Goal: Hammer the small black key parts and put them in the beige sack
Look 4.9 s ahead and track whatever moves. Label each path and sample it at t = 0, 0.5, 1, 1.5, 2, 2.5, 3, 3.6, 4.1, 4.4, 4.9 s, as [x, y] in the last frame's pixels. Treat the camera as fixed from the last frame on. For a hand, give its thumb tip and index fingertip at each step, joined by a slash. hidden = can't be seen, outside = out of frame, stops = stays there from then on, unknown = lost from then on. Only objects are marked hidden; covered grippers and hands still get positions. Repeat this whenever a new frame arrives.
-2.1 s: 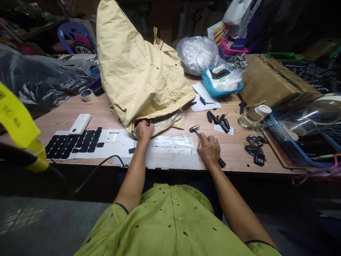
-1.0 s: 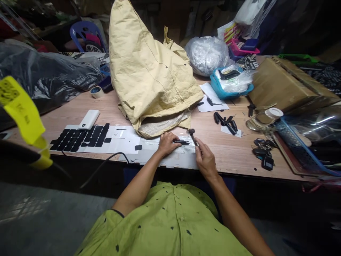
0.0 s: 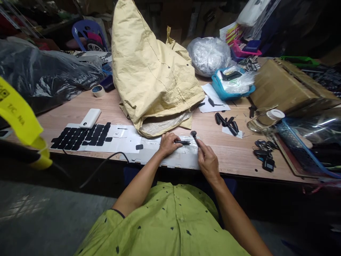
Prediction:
small hammer with black handle: [199, 145] [211, 142] [211, 143] [210, 142] [210, 143] [209, 144] [210, 144] [209, 143] [209, 143] [213, 136] [192, 149]
small black key part: [182, 142] [181, 138] [185, 162] [168, 175] hidden hidden hidden hidden hidden hidden hidden
small black key part: hidden hidden hidden hidden hidden hidden [157, 123] [175, 136] [177, 142] stops
left hand: [181, 145]/[180, 142] [176, 136]/[175, 144] [181, 164]/[181, 164] [171, 183]/[173, 180] [158, 123]/[159, 123] [159, 108]/[156, 108] [158, 123]/[161, 123] [171, 140]/[174, 136] [176, 144]/[177, 140] [178, 146]/[179, 141] [179, 145]/[181, 142]
right hand: [199, 149]/[195, 139] [208, 139]/[206, 134] [207, 139]/[205, 133] [206, 139]/[205, 133] [206, 140]/[205, 133] [207, 141]/[205, 134] [207, 141]/[205, 134] [205, 140]/[205, 133] [205, 139]/[204, 132] [210, 138]/[207, 135] [192, 152]/[187, 141]

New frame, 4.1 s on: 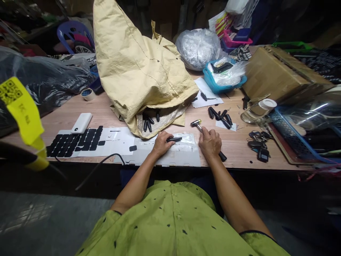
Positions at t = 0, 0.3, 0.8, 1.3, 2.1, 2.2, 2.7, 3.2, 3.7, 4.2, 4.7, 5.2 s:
small hammer with black handle: [206, 138] [209, 131] [189, 146] [189, 145] [209, 139] [209, 139] [208, 139] [208, 138] [207, 139] [208, 139] [193, 141] [185, 146]
small black key part: [174, 139] [176, 140] [177, 139] [177, 139] [178, 137] [177, 138] [180, 177] hidden hidden hidden hidden hidden
small black key part: [158, 116] [158, 116] [158, 116] [158, 116] [158, 116] [158, 116] [158, 116] [158, 116] [157, 115] [175, 139] stops
left hand: [173, 142]/[174, 138] [175, 144]/[176, 138] [176, 142]/[178, 140] [176, 142]/[178, 140] [173, 136]/[172, 143] [173, 135]/[171, 143] [175, 171]/[175, 176] [178, 178]/[179, 176] [157, 118]/[156, 118] [173, 140]/[174, 138] [175, 141]/[176, 138] [176, 141]/[177, 139]
right hand: [201, 134]/[201, 128] [206, 134]/[203, 130] [188, 149]/[183, 139] [189, 149]/[183, 140] [205, 133]/[202, 128] [204, 133]/[202, 128] [202, 133]/[201, 127] [202, 133]/[201, 127] [201, 134]/[200, 127] [202, 134]/[200, 126] [192, 142]/[188, 131] [185, 147]/[178, 137]

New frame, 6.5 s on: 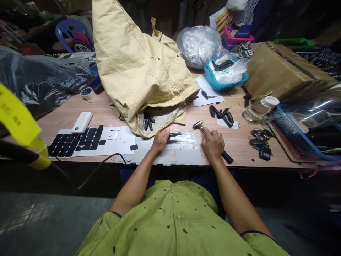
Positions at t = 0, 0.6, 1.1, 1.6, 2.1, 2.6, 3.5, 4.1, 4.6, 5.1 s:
small hammer with black handle: [210, 141] [211, 141] [211, 140] [211, 140] [210, 140] [210, 139] [188, 144] [208, 135] [211, 136] [212, 135]
small black key part: [174, 134] [178, 158] hidden hidden hidden hidden hidden hidden hidden hidden
small black key part: [146, 124] [146, 124] [146, 124] [146, 124] [145, 123] [177, 138] [177, 138] [179, 139] [182, 153] hidden
left hand: [170, 128]/[166, 139] [177, 154]/[170, 158] [174, 174]/[173, 170] [166, 147]/[167, 144] [147, 125]/[147, 124] [177, 140]/[177, 138] [178, 141]/[178, 139] [178, 141]/[177, 139] [178, 154]/[178, 154] [179, 181]/[177, 174]
right hand: [205, 134]/[203, 128] [204, 133]/[203, 129] [204, 134]/[204, 129] [205, 133]/[204, 129] [204, 133]/[203, 129] [204, 134]/[202, 125] [187, 146]/[181, 135] [203, 131]/[200, 124] [206, 128]/[204, 122] [205, 129]/[204, 123]

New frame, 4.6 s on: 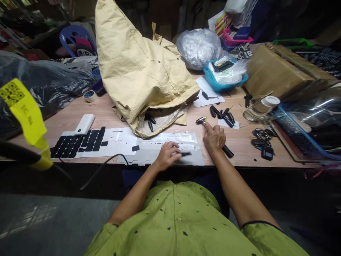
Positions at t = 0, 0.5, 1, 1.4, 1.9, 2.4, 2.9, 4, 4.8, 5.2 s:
small hammer with black handle: [213, 136] [213, 135] [212, 135] [212, 135] [212, 135] [188, 144] [190, 143] [210, 137] stops
small black key part: [151, 127] [151, 127] [150, 122] [163, 129] [177, 138] [177, 138] [177, 139] [176, 136] hidden hidden
left hand: [180, 155]/[180, 154] [181, 182]/[179, 175] [153, 124]/[150, 124] [163, 131]/[163, 129] [176, 140]/[177, 137] [177, 141]/[178, 138] [177, 141]/[179, 138] [173, 133]/[172, 143] [176, 181]/[176, 180] [161, 123]/[159, 127]
right hand: [207, 129]/[205, 123] [206, 129]/[205, 123] [205, 128]/[204, 122] [205, 129]/[205, 122] [207, 129]/[205, 122] [187, 145]/[181, 135] [189, 145]/[182, 135] [203, 130]/[201, 123] stops

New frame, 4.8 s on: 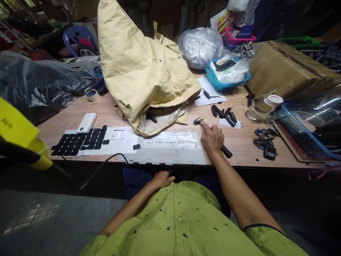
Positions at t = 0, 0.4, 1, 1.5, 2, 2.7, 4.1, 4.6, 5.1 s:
small hammer with black handle: [210, 136] [211, 136] [210, 136] [210, 133] [190, 144] [197, 140] [213, 136] stops
small black key part: [153, 119] [156, 121] [177, 134] [179, 139] [177, 137] [179, 138] hidden hidden hidden
left hand: [176, 181]/[177, 180] [162, 122]/[160, 126] [174, 137]/[174, 135] [176, 141]/[177, 138] [178, 140]/[179, 137] [178, 140]/[179, 138] [174, 176]/[173, 174] [165, 132]/[165, 130] [161, 114]/[160, 114]
right hand: [204, 130]/[202, 124] [204, 130]/[202, 124] [203, 130]/[202, 123] [205, 131]/[204, 121] [188, 147]/[183, 136] [196, 141]/[191, 131] [207, 130]/[205, 123] stops

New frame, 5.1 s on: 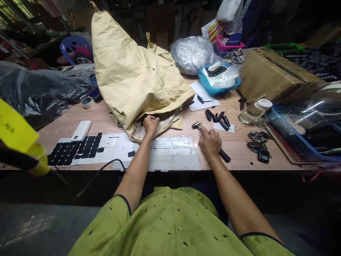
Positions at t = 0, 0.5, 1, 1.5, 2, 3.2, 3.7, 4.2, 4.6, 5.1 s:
small hammer with black handle: [209, 141] [209, 140] [209, 140] [189, 145] [185, 148] [209, 139] stops
small black key part: [155, 117] [173, 144] [172, 142] [174, 143] [174, 142] [172, 138] [182, 179] hidden hidden hidden
left hand: [158, 119]/[156, 119] [170, 146]/[170, 144] [172, 144]/[173, 141] [174, 145]/[175, 142] [176, 145]/[176, 142] [168, 134]/[168, 145] [178, 176]/[177, 177] unknown
right hand: [202, 134]/[201, 127] [203, 133]/[201, 127] [203, 133]/[201, 127] [189, 146]/[183, 137] [186, 149]/[179, 141] [202, 132]/[201, 127] stops

